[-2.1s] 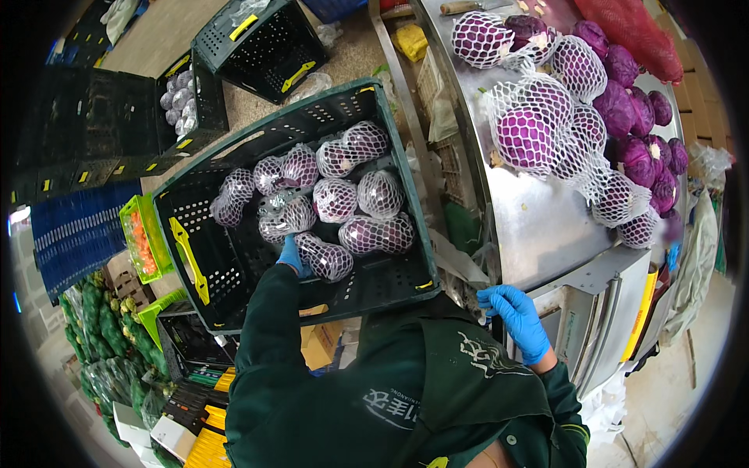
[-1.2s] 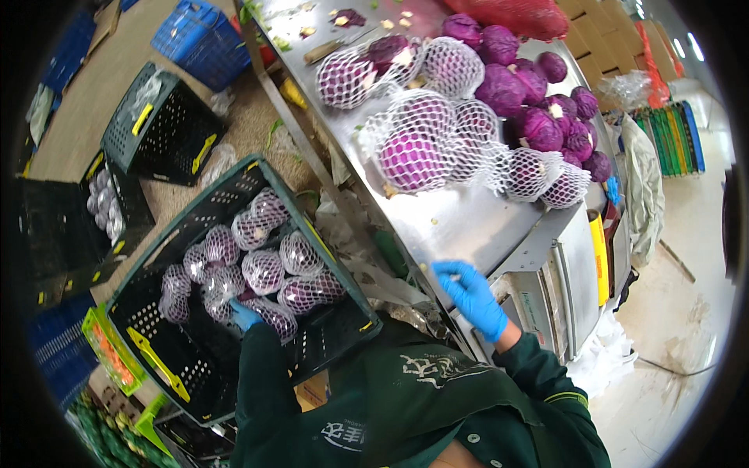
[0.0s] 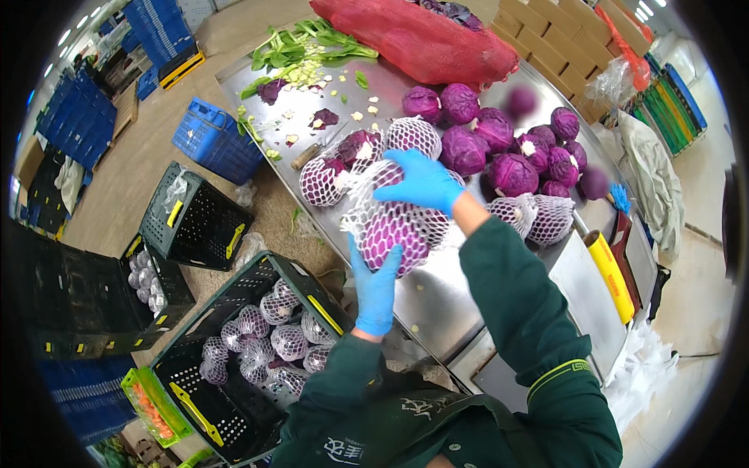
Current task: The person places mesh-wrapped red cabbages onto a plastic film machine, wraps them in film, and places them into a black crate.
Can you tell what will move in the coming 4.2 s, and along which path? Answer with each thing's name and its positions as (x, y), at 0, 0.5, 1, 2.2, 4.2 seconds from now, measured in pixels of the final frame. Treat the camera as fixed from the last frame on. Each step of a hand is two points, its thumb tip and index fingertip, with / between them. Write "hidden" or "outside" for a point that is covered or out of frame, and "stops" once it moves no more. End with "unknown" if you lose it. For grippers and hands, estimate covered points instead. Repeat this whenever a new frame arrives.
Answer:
mesh-sleeved red cabbage pair: (389, 220) (597, 283) (598, 300) (601, 318) (555, 421)
left hand: (397, 249)/(360, 231) (602, 304)/(570, 272) (605, 324)/(580, 298) (606, 302)/(595, 267) (511, 413)/(538, 398)
right hand: (381, 196)/(391, 155) (608, 258)/(613, 239) (609, 279)/(611, 261) (621, 327)/(626, 317) (547, 439)/(558, 413)

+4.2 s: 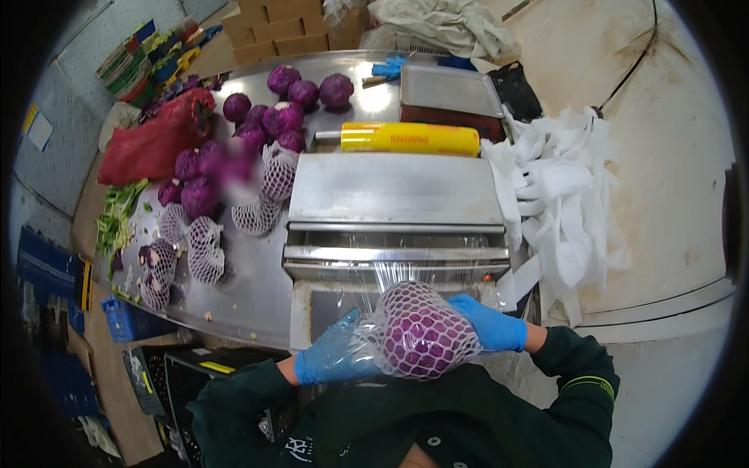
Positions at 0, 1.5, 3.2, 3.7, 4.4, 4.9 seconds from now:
mesh-sleeved red cabbage pair: (421, 332) (387, 364) (361, 411) (361, 418) (291, 378) (233, 399)
left hand: (379, 353)/(391, 320) (330, 365)/(339, 374) (346, 375)/(365, 365) (315, 359)/(330, 354) (237, 389)/(255, 344) (227, 397)/(233, 379)
right hand: (450, 350)/(435, 316) (441, 340)/(444, 360) (300, 413)/(307, 392) (304, 432)/(302, 419) (327, 337)/(317, 333) (241, 388)/(240, 380)

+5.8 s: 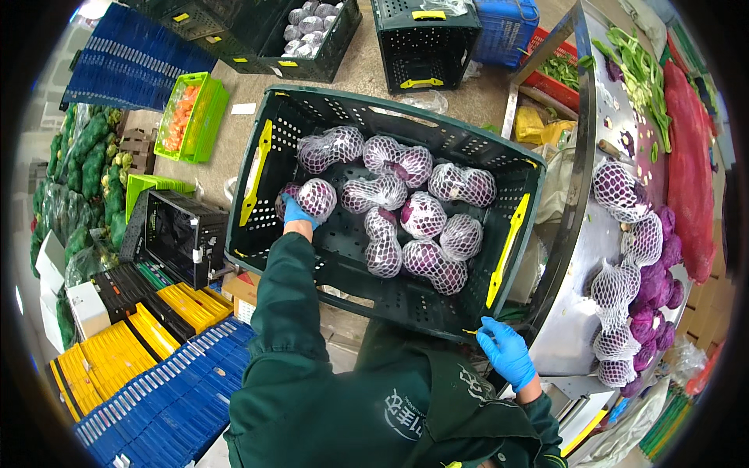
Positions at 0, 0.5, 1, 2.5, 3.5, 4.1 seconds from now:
mesh-sleeved red cabbage pair: (305, 201) (313, 199) (318, 198) (342, 238) (342, 225) (356, 233)
left hand: (323, 210)/(316, 197) (322, 198)/(308, 199) (328, 203)/(308, 203) (344, 216)/(315, 226) (326, 207)/(319, 212) (382, 169)/(376, 154)
right hand: (479, 341)/(484, 322) (482, 337)/(487, 317) (479, 332)/(483, 312) (473, 346)/(481, 327) (477, 350)/(486, 331) (616, 316)/(622, 316)

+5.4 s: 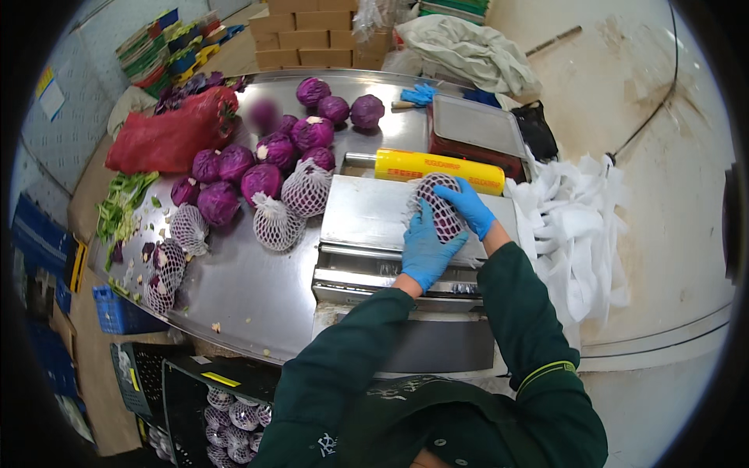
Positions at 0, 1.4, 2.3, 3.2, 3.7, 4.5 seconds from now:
mesh-sleeved red cabbage pair: (439, 207) (429, 213) (437, 353) (393, 381) (382, 371) (359, 428)
left hand: (465, 238)/(426, 202) (375, 195)/(403, 169) (414, 380)/(422, 348) (342, 357)/(378, 372) (322, 367)/(344, 378) (414, 417)/(421, 402)
right hand: (437, 186)/(439, 177) (479, 203)/(466, 172) (460, 366)/(446, 339) (465, 342)/(448, 344) (445, 335)/(454, 357) (423, 387)/(427, 378)

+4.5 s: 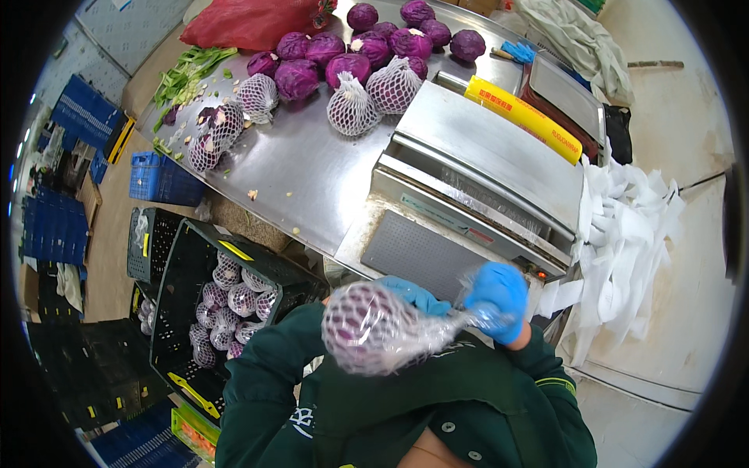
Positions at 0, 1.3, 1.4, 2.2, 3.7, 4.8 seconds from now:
mesh-sleeved red cabbage pair: (372, 328) (425, 333) (424, 328) (249, 273) (245, 375) hidden
left hand: (436, 335)/(446, 324) (345, 277)/(365, 275) (333, 278)/(355, 274) (241, 272)/(230, 244) (232, 357)/(231, 357) (224, 147)/(204, 131)
right hand: (454, 307)/(462, 299) (344, 333)/(320, 332) (350, 331)/(330, 337) (287, 238)/(291, 247) (283, 276)/(284, 271) (221, 130)/(237, 108)

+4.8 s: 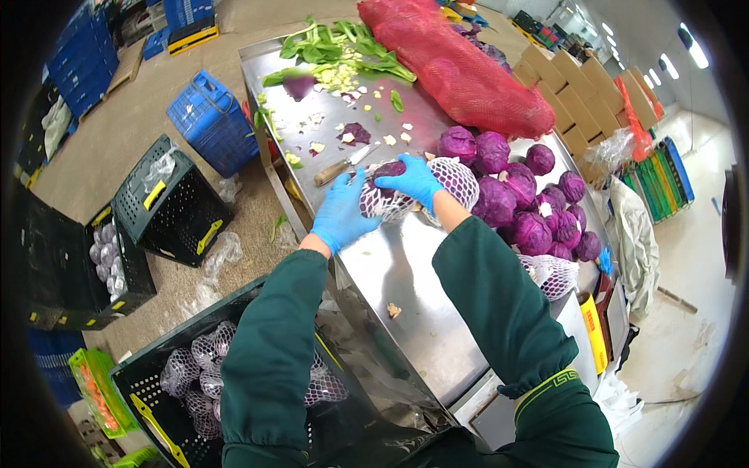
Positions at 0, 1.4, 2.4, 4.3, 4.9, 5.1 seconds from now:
partly mesh-sleeved red cabbage pair: (386, 193) (584, 364) (584, 361) (554, 458) (520, 467) (522, 467)
left hand: (381, 218)/(360, 169) (588, 380)/(583, 353) (544, 368)/(549, 361) outside/(534, 442) (510, 429)/(499, 449) (517, 425)/(501, 452)
right hand: (376, 182)/(396, 162) (586, 354)/(594, 325) (556, 403)/(566, 385) outside/(541, 450) (536, 452)/(511, 455) (544, 455)/(519, 459)

